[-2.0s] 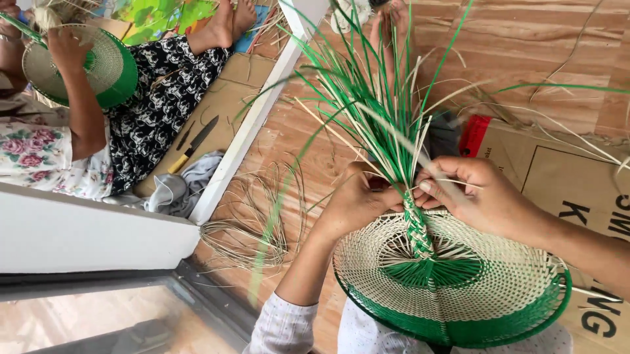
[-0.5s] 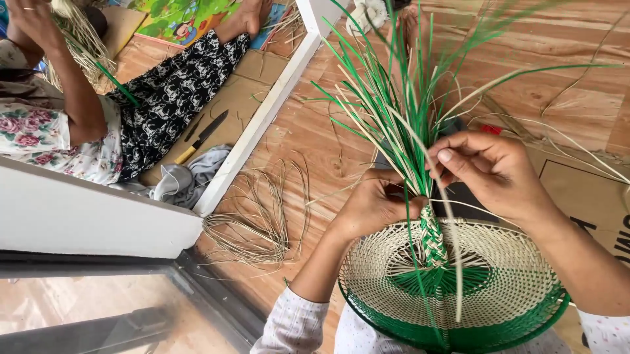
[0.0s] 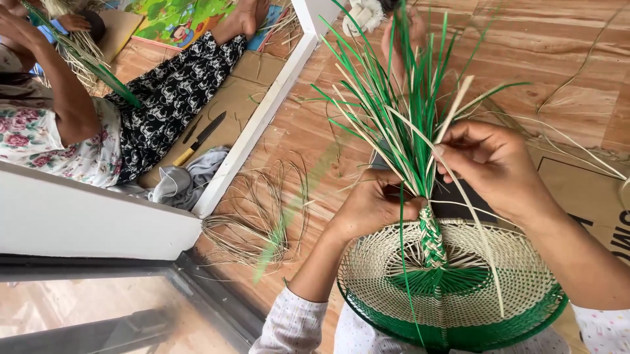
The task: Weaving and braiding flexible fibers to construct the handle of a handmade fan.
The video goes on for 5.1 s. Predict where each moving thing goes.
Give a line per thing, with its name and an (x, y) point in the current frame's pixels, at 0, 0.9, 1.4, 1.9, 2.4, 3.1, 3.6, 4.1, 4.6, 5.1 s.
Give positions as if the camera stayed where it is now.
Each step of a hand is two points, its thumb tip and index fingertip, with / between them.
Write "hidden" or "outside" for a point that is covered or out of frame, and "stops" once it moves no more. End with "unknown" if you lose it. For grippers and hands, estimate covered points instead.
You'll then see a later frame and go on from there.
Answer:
green and cream woven fan: (436, 267) (442, 272) (433, 263) (472, 257) (442, 246) (403, 243) (403, 246) (399, 244) (419, 251) (415, 235)
left hand: (425, 204)/(422, 203) (436, 209)/(431, 207) (422, 194)/(406, 200) (459, 178)/(454, 177) (435, 172)/(422, 183) (369, 180)/(356, 181) (366, 188)/(340, 187) (361, 184)/(347, 187) (383, 192)/(372, 191) (375, 169)/(381, 161)
right hand: (435, 150)/(437, 151) (453, 223)/(448, 217) (499, 178)/(519, 94) (477, 189)/(469, 172) (440, 171)/(435, 173) (384, 173)/(381, 176) (377, 156)/(374, 143) (420, 185)/(422, 187) (385, 153)/(385, 159) (449, 148)/(474, 125)

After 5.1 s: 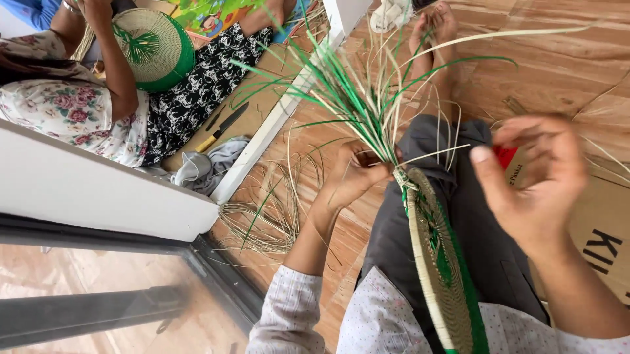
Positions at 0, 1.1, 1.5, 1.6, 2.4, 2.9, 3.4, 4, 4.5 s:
green and cream woven fan: (429, 236) (430, 238) (403, 229) (393, 229) (408, 254) (420, 251) (427, 255) stops
left hand: (393, 166)/(400, 159) (410, 166)/(408, 155) (381, 160)/(372, 156) (369, 164)/(362, 161) (396, 188)/(390, 186) (414, 187)/(414, 184) (422, 190)/(419, 191) (425, 188)/(428, 185) (424, 189)/(420, 194)
right hand: (473, 148)/(501, 125) (420, 151)/(419, 154) (388, 152)/(387, 152) (377, 157)/(378, 157) (401, 178)/(400, 179) (421, 164)/(411, 154) (425, 165)/(418, 148) (443, 171)/(444, 167) (446, 204)/(436, 201)

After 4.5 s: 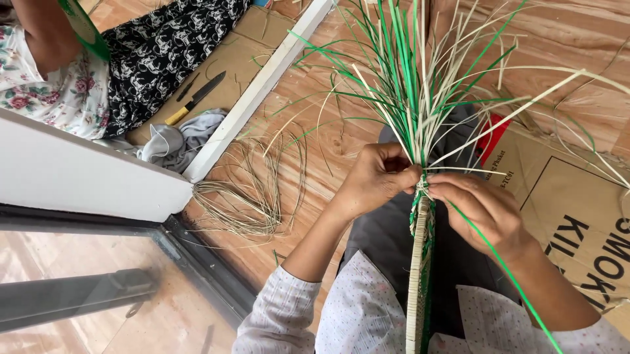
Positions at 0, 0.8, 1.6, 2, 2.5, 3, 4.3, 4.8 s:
left hand: (418, 173)/(414, 179) (410, 169)/(408, 172) (411, 169)/(407, 179) (404, 173)/(403, 180) (398, 171)/(393, 182) (397, 178)/(394, 183) (411, 179)/(409, 180) (411, 181)/(408, 184)
right hand: (443, 191)/(433, 187) (425, 170)/(421, 161) (419, 171)/(422, 166) (416, 180)/(415, 170) (413, 177)/(412, 170) (412, 176)/(411, 169) (421, 167)/(419, 153) (437, 187)/(434, 177)

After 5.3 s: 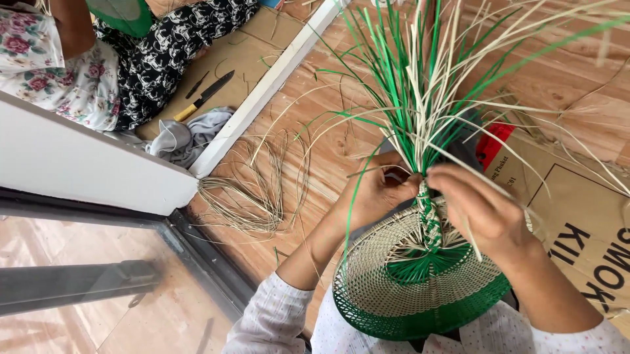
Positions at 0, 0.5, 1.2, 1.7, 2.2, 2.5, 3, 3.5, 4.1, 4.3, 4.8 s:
green and cream woven fan: (433, 251) (438, 243) (459, 270) (456, 262) (450, 264) (444, 265) (443, 264) (461, 267) (468, 285) (467, 280) (462, 261)
left hand: (419, 179)/(413, 185) (412, 172)/(408, 177) (442, 185)/(435, 186) (437, 184)/(424, 187) (430, 187)/(420, 190) (422, 189)/(411, 193) (430, 191)/(420, 194) (432, 182)/(427, 185) (451, 193)/(451, 194) (451, 192)/(456, 188) (444, 175)/(449, 175)
right hand: (440, 181)/(432, 179) (431, 145)/(434, 143) (489, 197)/(478, 176) (472, 169)/(471, 153) (456, 158)/(460, 156) (474, 190)/(474, 177) (449, 246)/(444, 230) (435, 136)/(425, 136) (451, 175)/(462, 169) (447, 175)/(458, 167) (462, 185)/(458, 178)

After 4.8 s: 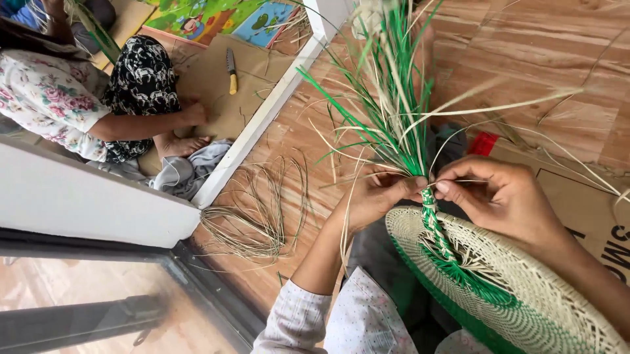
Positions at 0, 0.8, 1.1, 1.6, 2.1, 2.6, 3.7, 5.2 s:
green and cream woven fan: (449, 264) (447, 265) (445, 268) (447, 273) (464, 277) (467, 257) (432, 250) (434, 239)
left hand: (423, 184)/(428, 183) (424, 195)/(420, 195) (422, 194)/(420, 199) (425, 193)/(397, 196) (427, 194)/(421, 191) (416, 178)/(414, 173) (380, 174)/(389, 176) (392, 171)/(400, 164)
right hand: (441, 191)/(436, 185) (439, 172)/(434, 158) (479, 165)/(464, 160) (468, 241)/(458, 227) (425, 144)/(413, 142) (445, 187)/(449, 172) (395, 180)/(392, 172) (419, 173)/(422, 172)

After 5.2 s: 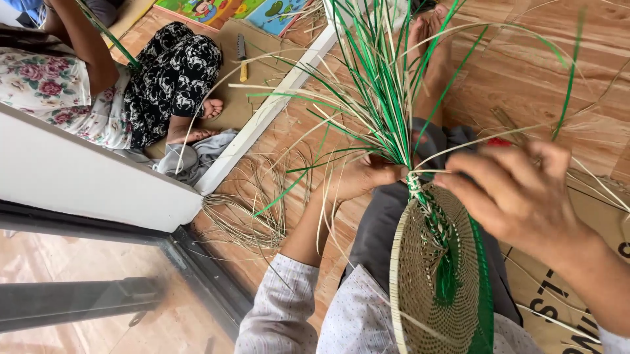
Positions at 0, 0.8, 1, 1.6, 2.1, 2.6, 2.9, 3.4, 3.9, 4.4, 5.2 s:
green and cream woven fan: (445, 246) (452, 257) (458, 263) (447, 232) (443, 242) (438, 245) (441, 247) (442, 249) (442, 248) (438, 245) (445, 248)
left hand: (407, 173)/(416, 166) (421, 191)/(415, 186) (427, 193)/(417, 194) (411, 168)/(416, 165) (419, 171)/(412, 157) (415, 166)/(400, 175) (419, 176)/(409, 181) (420, 185)/(410, 180) (421, 182)/(411, 175) (416, 183)/(413, 176) (426, 183)/(413, 179)
right hand: (438, 178)/(442, 177) (440, 188)/(438, 185) (444, 155)/(431, 163) (433, 182)/(444, 169) (417, 176)/(417, 173) (420, 171)/(420, 172) (424, 177)/(422, 175) (426, 173)/(419, 164) (421, 162)/(424, 150) (452, 186)/(451, 182) (446, 156)/(425, 154)

